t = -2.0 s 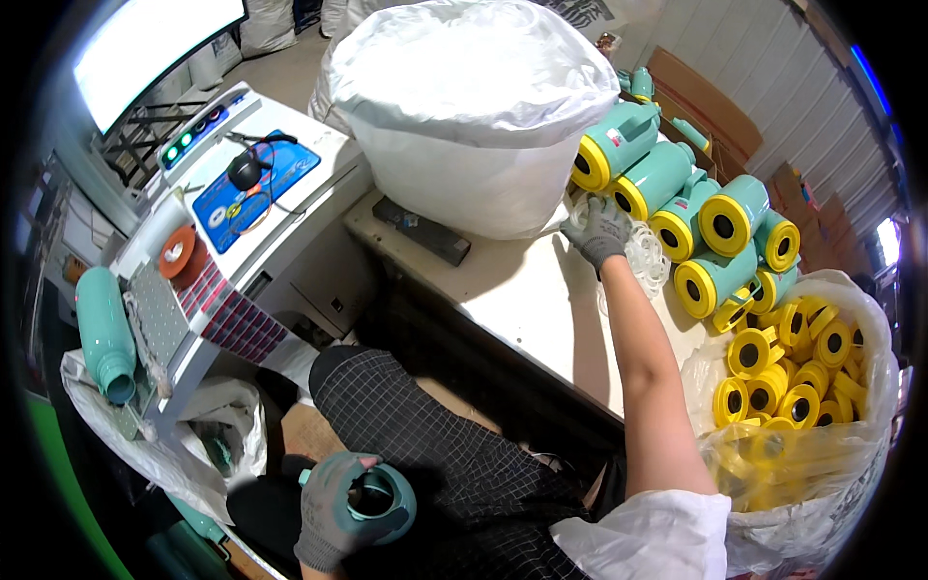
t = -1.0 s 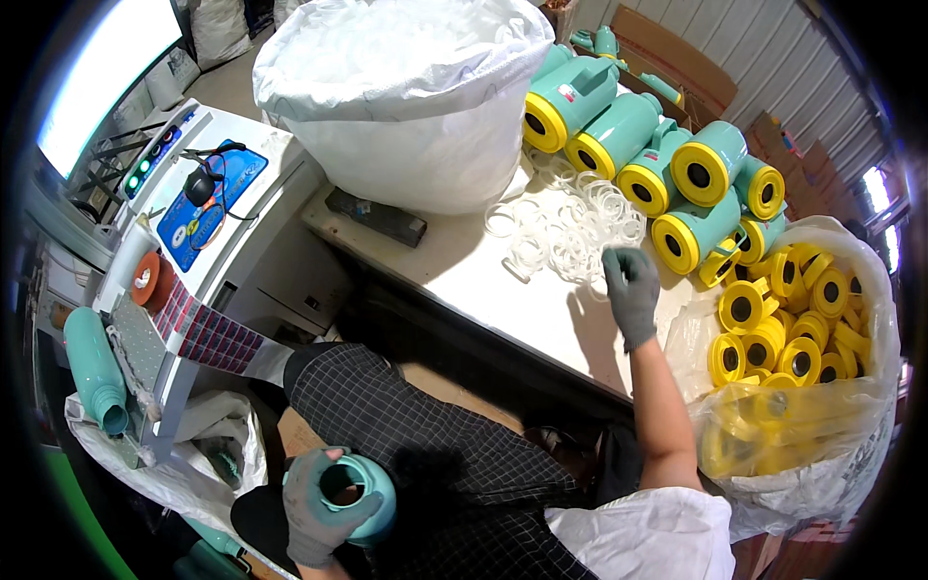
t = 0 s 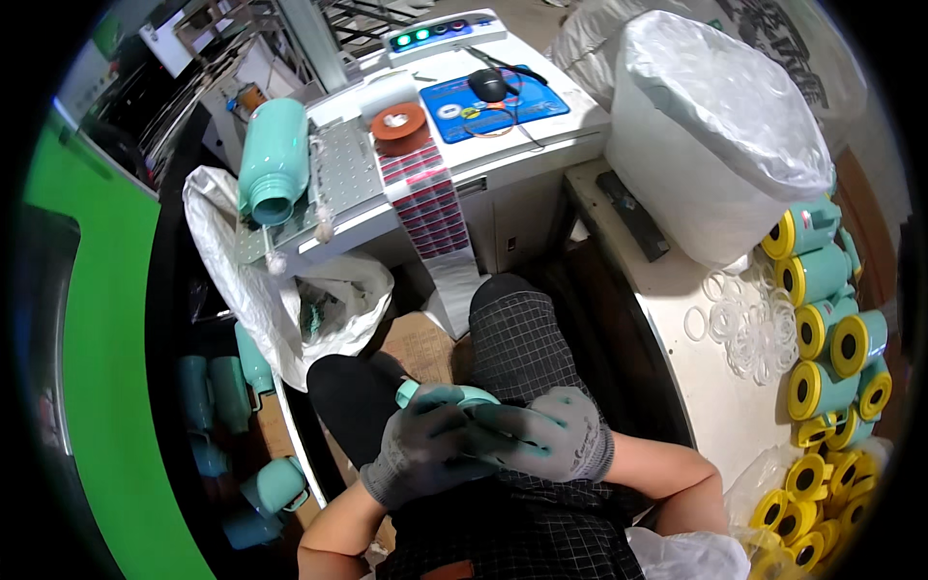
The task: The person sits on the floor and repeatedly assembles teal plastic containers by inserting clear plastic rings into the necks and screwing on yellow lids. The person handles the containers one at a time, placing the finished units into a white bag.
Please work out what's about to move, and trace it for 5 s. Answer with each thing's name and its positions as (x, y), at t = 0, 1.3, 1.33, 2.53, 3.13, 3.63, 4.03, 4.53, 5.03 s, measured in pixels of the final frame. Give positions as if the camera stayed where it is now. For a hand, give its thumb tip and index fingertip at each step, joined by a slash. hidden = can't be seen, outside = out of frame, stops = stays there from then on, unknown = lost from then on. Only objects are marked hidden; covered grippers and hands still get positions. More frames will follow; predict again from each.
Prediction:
teal plastic jug: (452, 406) (428, 435) (432, 434) (446, 403) (424, 392) (409, 411) (467, 315) (364, 149) (271, 151)
teal plastic jug: (274, 158) (274, 158) (274, 158) (274, 158) (274, 158) (274, 158) (274, 158) (262, 347) (366, 456)
small red label sticker: hidden hidden hidden hidden (377, 293) (371, 401) (450, 260) (304, 129) hidden
left hand: (487, 460)/(473, 436) (435, 417)/(432, 404) (436, 420)/(432, 408) (418, 186)/(409, 176) (365, 302)/(365, 302) (369, 405)/(368, 408) (304, 301)/(270, 275) (307, 382)/(260, 358) (423, 465)/(367, 412)
right hand: (500, 457)/(478, 441) (453, 470)/(458, 448) (456, 471)/(462, 450) (513, 478)/(510, 409) (498, 463)/(510, 392) (496, 479)/(486, 423) (545, 389)/(571, 313) (419, 216)/(399, 142) (299, 214)/(263, 188)

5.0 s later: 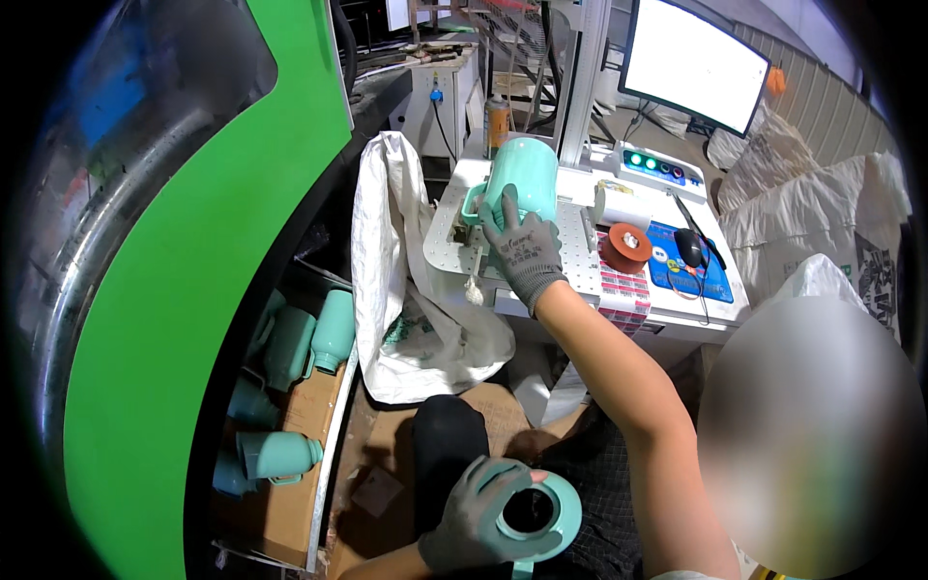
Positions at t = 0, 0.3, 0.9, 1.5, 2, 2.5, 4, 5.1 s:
teal plastic jug: (534, 515) (539, 508) (521, 491) (510, 483) (481, 444) (568, 488) (557, 513) hidden
yellow lid with black center: hidden hidden hidden hidden (679, 516) (725, 483) (652, 548) hidden
left hand: (557, 535)/(542, 476) (556, 522)/(551, 462) (516, 460)/(525, 410) (526, 439)/(525, 396) (437, 396)/(443, 381) (464, 456)/(476, 446) (482, 433)/(504, 445) (618, 525)/(652, 479)
right hand: (500, 254)/(485, 208) (500, 239)/(487, 204) (722, 528)/(742, 526) outside (635, 513)/(656, 499) (649, 510)/(679, 475) (788, 516)/(759, 448) unknown

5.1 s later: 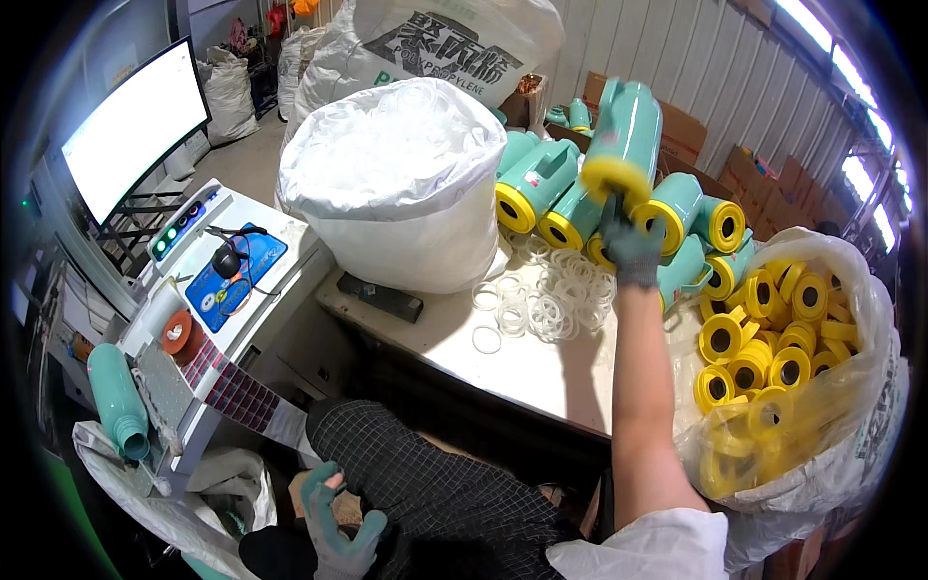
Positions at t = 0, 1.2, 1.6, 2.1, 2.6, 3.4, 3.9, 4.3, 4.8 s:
teal plastic jug: hidden outside (301, 550) (352, 548) (351, 550) (296, 551) (334, 521) (324, 536) (317, 544)
clear plastic ring: (486, 339) (486, 339) (486, 339) (486, 339) (486, 339) (451, 356) (427, 367) hidden hidden
left hand: (370, 517)/(331, 473) outside outside (434, 525)/(392, 472) (435, 536)/(401, 476) (342, 575)/(288, 531) (380, 535)/(322, 481) (381, 553)/(350, 539) (364, 557)/(333, 544)
right hand: (640, 209)/(619, 200) (301, 541)/(295, 539) (317, 522)/(293, 471) (416, 503)/(415, 496) (430, 522)/(425, 512) (371, 453)/(367, 446) (437, 384)/(439, 378) (360, 520)/(345, 500) (378, 569)/(342, 544)

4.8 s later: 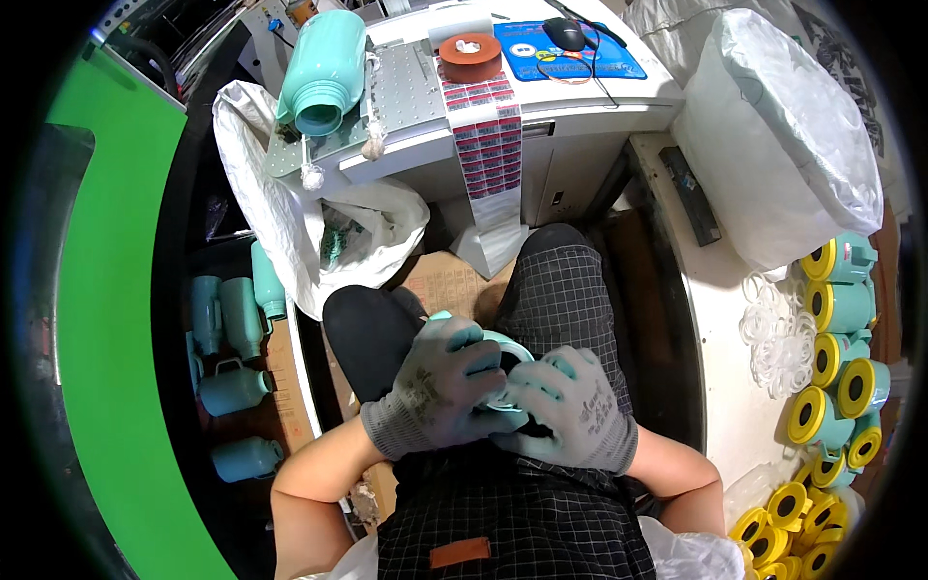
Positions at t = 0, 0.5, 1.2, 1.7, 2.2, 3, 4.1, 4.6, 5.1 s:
teal plastic jug: (323, 70) (323, 70) (323, 70) (323, 70) (323, 70) (323, 70) (408, 393) (449, 385) (472, 361)
teal plastic jug: (493, 377) (494, 396) (542, 406) (587, 304) (601, 307) (599, 311) (308, 68) (333, 65) (333, 65)
left hand: (512, 419)/(498, 384) (493, 355)/(492, 343) (565, 440)/(571, 386) (493, 118)/(483, 99) (503, 130)/(496, 120) (536, 282)/(503, 279) (436, 395)/(395, 339) (408, 377)/(389, 323) (414, 325)/(407, 276)
right hand: (506, 438)/(509, 392) (487, 426)/(496, 399) (602, 431)/(617, 386) (603, 410)/(661, 347) (604, 409)/(664, 360) (596, 407)/(662, 355) (334, 130)/(302, 100) (382, 220)/(374, 169) (777, 475)/(781, 479)

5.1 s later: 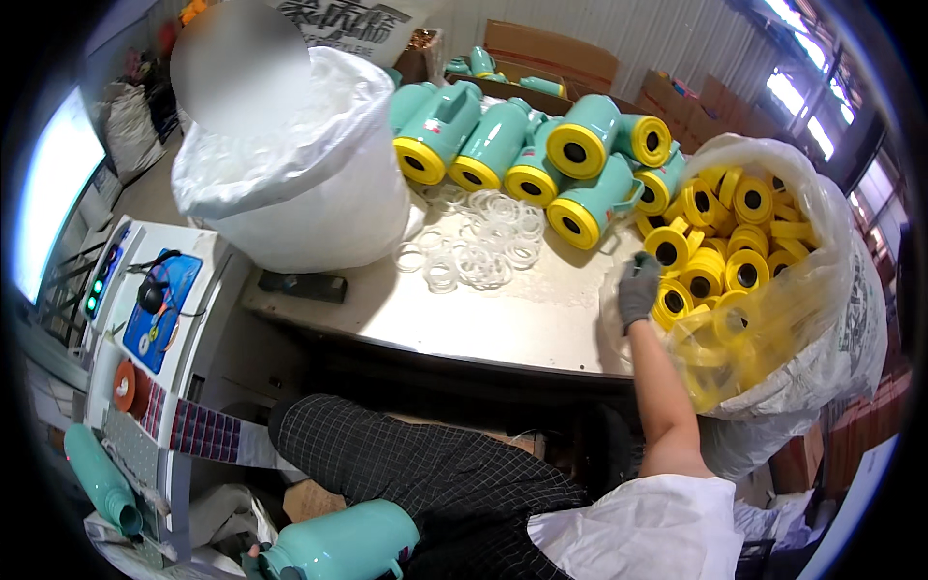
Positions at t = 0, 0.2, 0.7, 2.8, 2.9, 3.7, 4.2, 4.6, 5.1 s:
teal plastic jug: (341, 544) (341, 542) (313, 557) hidden hidden hidden hidden hidden hidden
teal plastic jug: outside outside outside outside outside outside outside (323, 565) (339, 564)
yellow lid with black center: (671, 303) (665, 297) (355, 431) hidden hidden hidden hidden hidden hidden
left hand: (287, 570)/(253, 551) (287, 561)/(253, 540) outside (293, 578)/outside outside outside outside (377, 524)/(303, 473) (400, 512)/(322, 452)
right hand: (618, 264)/(626, 258) (641, 301)/(644, 290) (382, 393)/(375, 377) (333, 418)/(315, 421) (331, 439)/(313, 440) (332, 522)/(328, 524) outside/(272, 547) (363, 486)/(342, 487) (389, 499)/(366, 491)

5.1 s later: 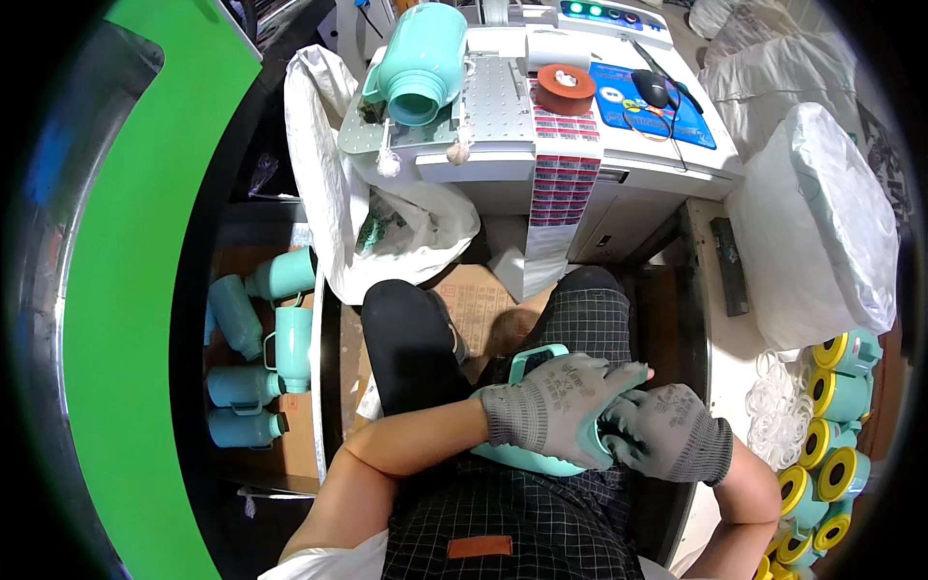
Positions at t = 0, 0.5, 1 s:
teal plastic jug: (539, 425) (437, 375) (536, 378)
left hand: (602, 462)/(644, 368) (515, 423)/(511, 329) (489, 438)/(495, 355)
right hand: (616, 449)/(616, 423) (682, 373)/(677, 355) (542, 307)/(545, 292)

